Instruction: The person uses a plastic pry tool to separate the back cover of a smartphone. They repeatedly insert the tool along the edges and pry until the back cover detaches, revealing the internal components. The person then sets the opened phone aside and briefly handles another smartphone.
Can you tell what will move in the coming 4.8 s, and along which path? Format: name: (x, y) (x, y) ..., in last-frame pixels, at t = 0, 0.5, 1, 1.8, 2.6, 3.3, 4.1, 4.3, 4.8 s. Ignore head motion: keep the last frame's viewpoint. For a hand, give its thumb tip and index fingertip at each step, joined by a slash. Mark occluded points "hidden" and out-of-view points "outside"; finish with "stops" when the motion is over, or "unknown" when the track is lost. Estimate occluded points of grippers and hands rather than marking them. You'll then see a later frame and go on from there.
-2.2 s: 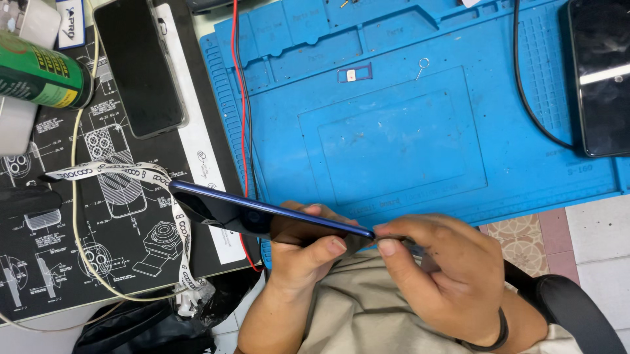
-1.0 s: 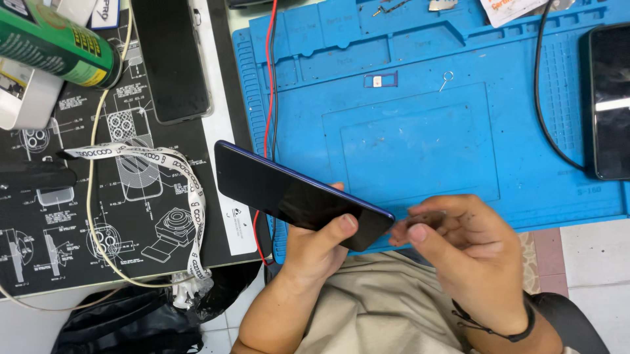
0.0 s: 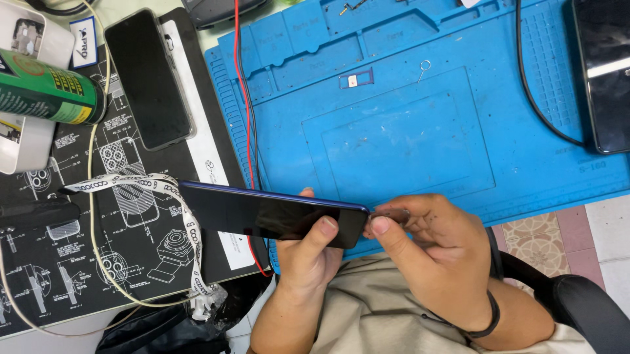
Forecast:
blue smartphone: (273, 214) (270, 211) (271, 209) (321, 176) (366, 155) (366, 157) (375, 164) (358, 168) (335, 179)
gray pry pick: (374, 215) (368, 205) (371, 213) (406, 178) hidden hidden hidden (360, 172) (360, 172)
left hand: (329, 225)/(312, 191) (322, 215)/(311, 190) (313, 213)/(306, 185) (374, 213)/(364, 181) (376, 263)/(362, 184) (374, 261)/(362, 189) (365, 257)/(356, 188) (324, 209)/(304, 136) (300, 199)/(288, 156)
right hand: (381, 224)/(384, 211) (378, 213)/(378, 200) (381, 214)/(376, 203) (398, 183)/(403, 135) (365, 242)/(361, 104) (369, 241)/(360, 109) (374, 244)/(367, 116) (366, 254)/(366, 110) (355, 243)/(357, 111)

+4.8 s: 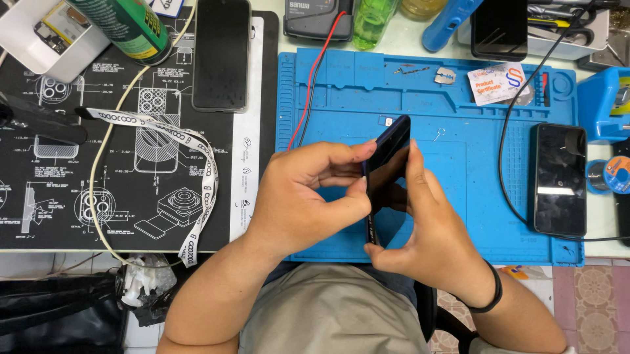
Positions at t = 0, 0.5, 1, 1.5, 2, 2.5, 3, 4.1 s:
blue smartphone: (388, 182) (386, 187) (381, 185) (378, 186) (387, 166) (412, 202) (377, 205) (384, 212)
gray pry pick: (392, 188) (392, 188) (392, 188) (392, 188) (421, 196) (451, 203) (481, 212) (461, 222)
left hand: (364, 187)/(371, 150) (357, 193)/(359, 174) (345, 188)/(349, 181) (354, 191)/(357, 155) (385, 181)/(385, 134) (427, 222)/(447, 194) (418, 223)/(431, 201) (415, 231)/(432, 210)
right hand: (368, 247)/(419, 138) (373, 252)/(419, 143) (381, 248)/(416, 143) (371, 260)/(398, 139) (376, 233)/(421, 155) (426, 215)/(426, 199) (479, 214)/(492, 197) (466, 227)/(479, 214)

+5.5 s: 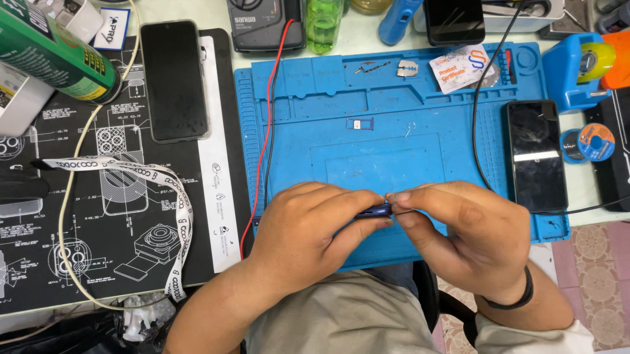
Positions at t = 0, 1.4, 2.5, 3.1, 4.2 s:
blue smartphone: (323, 216) (311, 214) (305, 214) stops
gray pry pick: (397, 210) (388, 206) (371, 204) (361, 202) (361, 197)
left hand: (383, 228)/(375, 205) (375, 223)/(362, 201) (371, 223)/(361, 202) (364, 214)/(352, 198) (362, 207)/(350, 188)
right hand: (399, 209)/(410, 193) (393, 209)/(396, 192) (387, 212)/(381, 197) (382, 200)/(372, 194) (375, 192)/(372, 186)

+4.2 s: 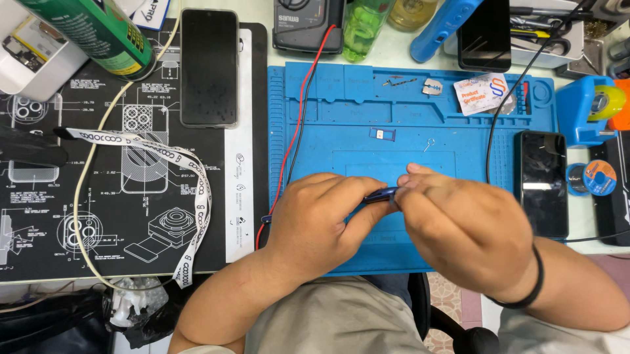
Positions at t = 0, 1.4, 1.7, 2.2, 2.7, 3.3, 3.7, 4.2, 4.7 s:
blue smartphone: (331, 206) (330, 208) (328, 203) (327, 207) (330, 212) (348, 220) (343, 185) (364, 157) (391, 164)
gray pry pick: (394, 199) (401, 203) (384, 197) (389, 202) (408, 196) (436, 200) (419, 186) (445, 171) (445, 171)
left hand: (390, 210)/(381, 190) (390, 208)/(379, 190) (383, 199)/(376, 182) (385, 200)/(374, 183) (390, 212)/(374, 192) (398, 230)/(383, 207) (334, 156)/(327, 146) (362, 149)/(353, 124) (384, 264)/(383, 179)
right hand: (407, 197)/(408, 189) (405, 198)/(410, 191) (396, 185)/(394, 181) (399, 186)/(400, 182) (409, 202)/(410, 187) (435, 212)/(427, 198) (410, 192)/(416, 170) (351, 238)/(381, 155) (386, 245)/(375, 165)

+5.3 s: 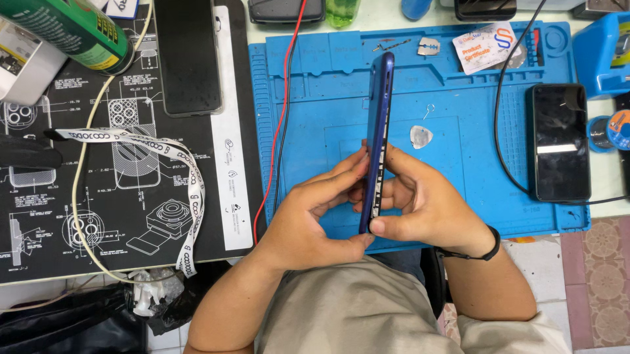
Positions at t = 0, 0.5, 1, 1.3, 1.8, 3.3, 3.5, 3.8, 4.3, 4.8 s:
blue smartphone: (378, 144) (343, 134) (371, 193) (372, 208) (370, 185) (373, 190) (368, 189) (372, 189) (366, 187) (367, 183)
gray pry pick: (421, 137) (421, 137) (421, 137) (421, 137) (411, 137) (447, 197) (443, 201) (436, 201) (439, 193) (443, 188)
left hand: (366, 243)/(368, 161) (358, 197)/(339, 127) (358, 231)/(330, 217) (370, 221)/(386, 186) (371, 203)/(386, 171) (388, 206)/(416, 174) (386, 203)/(410, 173) (385, 204)/(409, 175) (385, 204)/(408, 175) (389, 197)/(411, 169)
right hand: (374, 228)/(361, 146) (367, 215)/(382, 121) (383, 209)/(400, 178) (396, 221)/(403, 182) (413, 149)/(419, 128) (415, 202)/(447, 196) (407, 205)/(438, 198) (408, 205)/(433, 197) (410, 199)/(435, 192) (411, 191)/(438, 185)

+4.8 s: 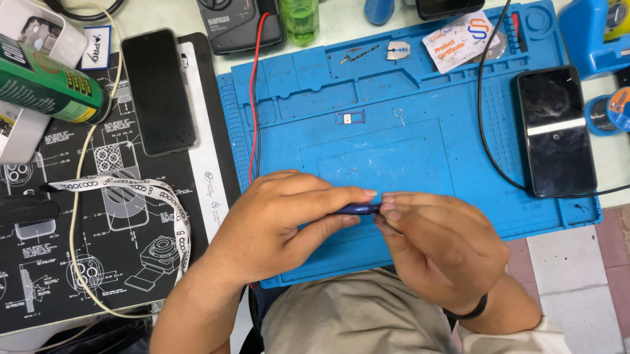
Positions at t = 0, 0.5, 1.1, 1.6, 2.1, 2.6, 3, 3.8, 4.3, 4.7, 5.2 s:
blue smartphone: (327, 212) (329, 209) (330, 210) (328, 208) (328, 207) (330, 218) (335, 223) stops
gray pry pick: (386, 221) (388, 216) (403, 208) (398, 210) (385, 208) (397, 218) (420, 230) (424, 233) (420, 231) (420, 236) (420, 227)
left hand: (352, 224)/(368, 195) (358, 222)/(370, 192) (357, 224)/(368, 192) (356, 223)/(370, 192) (360, 221)/(373, 188) (368, 233)/(379, 201) (378, 240)/(392, 211) (380, 243)/(398, 215) (381, 237)/(393, 216) (383, 239)/(396, 218) (380, 229)/(394, 217)
right hand: (378, 213)/(396, 210) (380, 215)/(393, 207) (397, 214)/(406, 197) (393, 213)/(405, 198) (382, 202)/(397, 201) (391, 220)/(404, 209) (417, 236)/(421, 221) (421, 233)/(430, 219) (417, 231)/(425, 223) (415, 238)/(425, 229) (414, 226)/(421, 218)

